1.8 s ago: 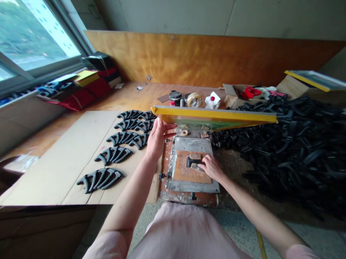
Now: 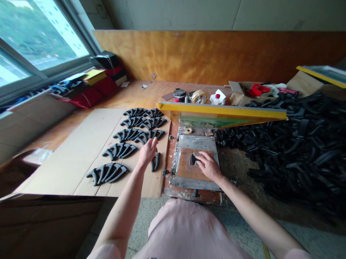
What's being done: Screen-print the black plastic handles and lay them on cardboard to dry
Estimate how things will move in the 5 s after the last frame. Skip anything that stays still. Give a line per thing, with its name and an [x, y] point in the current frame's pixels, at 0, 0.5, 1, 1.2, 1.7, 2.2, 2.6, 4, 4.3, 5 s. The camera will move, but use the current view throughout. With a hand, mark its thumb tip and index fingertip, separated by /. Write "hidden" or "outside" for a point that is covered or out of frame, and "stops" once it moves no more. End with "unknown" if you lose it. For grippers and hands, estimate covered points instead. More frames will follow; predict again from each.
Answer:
screen printing frame: [214, 117] [201, 157] [196, 160] [197, 161] [197, 161] [210, 127] [203, 115] [213, 117] [202, 157] [197, 160]
wooden squeegee: hidden [198, 131] [195, 154] [200, 167] [197, 155] [201, 113] [201, 113] [201, 113] [201, 113] [199, 167]
black plastic handle: [196, 159] hidden hidden hidden hidden [200, 160] [186, 166] [147, 161] stops
left hand: [157, 142]/[158, 143] [167, 149]/[173, 149] [174, 164]/[173, 160] [174, 164]/[174, 160] [174, 164]/[173, 160] [163, 121]/[172, 122] [186, 166]/[189, 172] [162, 115]/[174, 116] [165, 151]/[172, 151] [175, 166]/[174, 162]

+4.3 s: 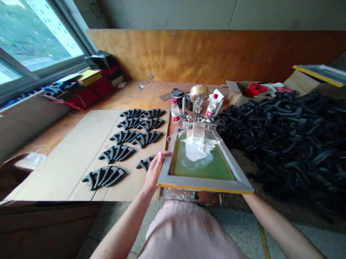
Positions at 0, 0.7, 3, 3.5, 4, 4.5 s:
screen printing frame: [201, 158] [195, 161] [214, 118] [214, 118] [200, 159] [195, 161]
wooden squeegee: [198, 130] [198, 170] hidden hidden [197, 132] [194, 159]
black plastic handle: hidden hidden [211, 156] [194, 160] hidden hidden
left hand: [162, 154]/[170, 153] [173, 168]/[172, 164] [143, 167]/[142, 175] [148, 142]/[150, 146] [165, 153]/[172, 153] [173, 168]/[172, 163]

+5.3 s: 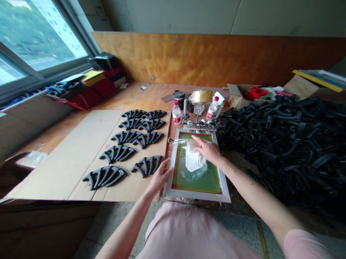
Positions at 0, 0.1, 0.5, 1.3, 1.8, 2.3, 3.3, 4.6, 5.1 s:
screen printing frame: [196, 164] [199, 162] [213, 121] [219, 120] [219, 120] [219, 120] [219, 120] [195, 163] [195, 163]
wooden squeegee: [195, 145] [197, 137] hidden hidden hidden hidden hidden [197, 145] [199, 150]
black plastic handle: [158, 162] [158, 162] [158, 162] [158, 162] [158, 162] [158, 162] [157, 152] stops
black plastic handle: [152, 164] [152, 164] [152, 164] [152, 164] [152, 164] [152, 164] [152, 153] stops
black plastic handle: [146, 165] [146, 165] [146, 165] [146, 165] [146, 165] [146, 165] [146, 153] stops
black plastic handle: [139, 169] [139, 169] [139, 169] [139, 169] [139, 169] [139, 169] [139, 153] [139, 157] [139, 157]
black plastic handle: hidden hidden [197, 162] [179, 177] [129, 180] [133, 174] [132, 159] stops
black plastic handle: hidden hidden hidden hidden [249, 174] [236, 171] [203, 162] hidden hidden
left hand: [173, 167]/[171, 161] [169, 159]/[171, 156] [164, 123]/[173, 121] [186, 174]/[190, 172] [137, 181]/[135, 177] [145, 175]/[141, 171] [153, 160]/[147, 155] [174, 168]/[171, 162] [174, 169]/[173, 164]
right hand: [197, 149]/[195, 137] [213, 135]/[213, 127] [204, 163]/[207, 163] [191, 177]/[189, 178] [248, 170]/[251, 169] unknown

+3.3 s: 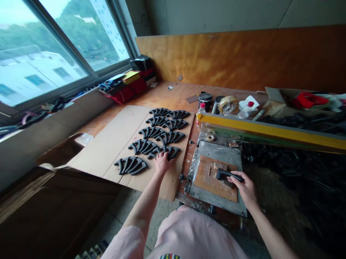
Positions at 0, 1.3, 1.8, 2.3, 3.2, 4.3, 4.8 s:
screen printing frame: [265, 132] [217, 173] [217, 173] [217, 172] [241, 158] [261, 135] [261, 135]
wooden squeegee: hidden [227, 157] [228, 162] [224, 186] [240, 141] stops
black plastic handle: [229, 175] hidden hidden hidden [228, 179] [170, 169] [170, 175]
left hand: [172, 159]/[167, 152] [193, 173]/[190, 165] [193, 174]/[191, 168] [193, 173]/[191, 168] [192, 139]/[198, 141] [172, 174]/[168, 176] [180, 147]/[180, 149]
right hand: [231, 176]/[231, 173] [225, 159]/[226, 145] [226, 164]/[225, 164] [226, 184]/[218, 184] [256, 151]/[254, 150] [302, 192]/[306, 190] [221, 175]/[214, 171]

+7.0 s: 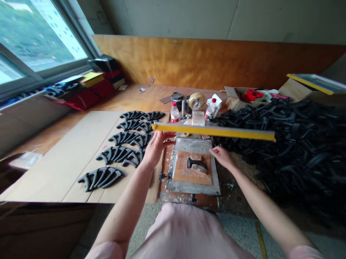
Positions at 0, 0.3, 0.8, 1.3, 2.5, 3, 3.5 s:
screen printing frame: [207, 132] [205, 119] [205, 119] [205, 119] [200, 155] [193, 163] [193, 164]
wooden squeegee: [198, 119] [198, 119] [198, 119] [198, 119] [198, 119] [192, 153] [192, 166]
black plastic handle: [197, 163] [194, 159] [168, 169] [142, 178] stops
left hand: [161, 126]/[169, 126] [184, 154]/[188, 157] unknown
right hand: [211, 150]/[213, 152] [198, 163]/[199, 164] [245, 152]/[246, 148] [245, 156]/[242, 154] [200, 169]/[198, 166] [194, 156]/[193, 154] [198, 167]/[192, 166]

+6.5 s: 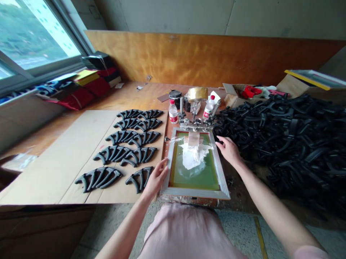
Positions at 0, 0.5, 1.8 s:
screen printing frame: hidden [193, 161] [208, 116]
wooden squeegee: [194, 139] [193, 168] hidden
right hand: [215, 144]/[215, 136] [197, 166]/[194, 167] [195, 164]/[196, 165]

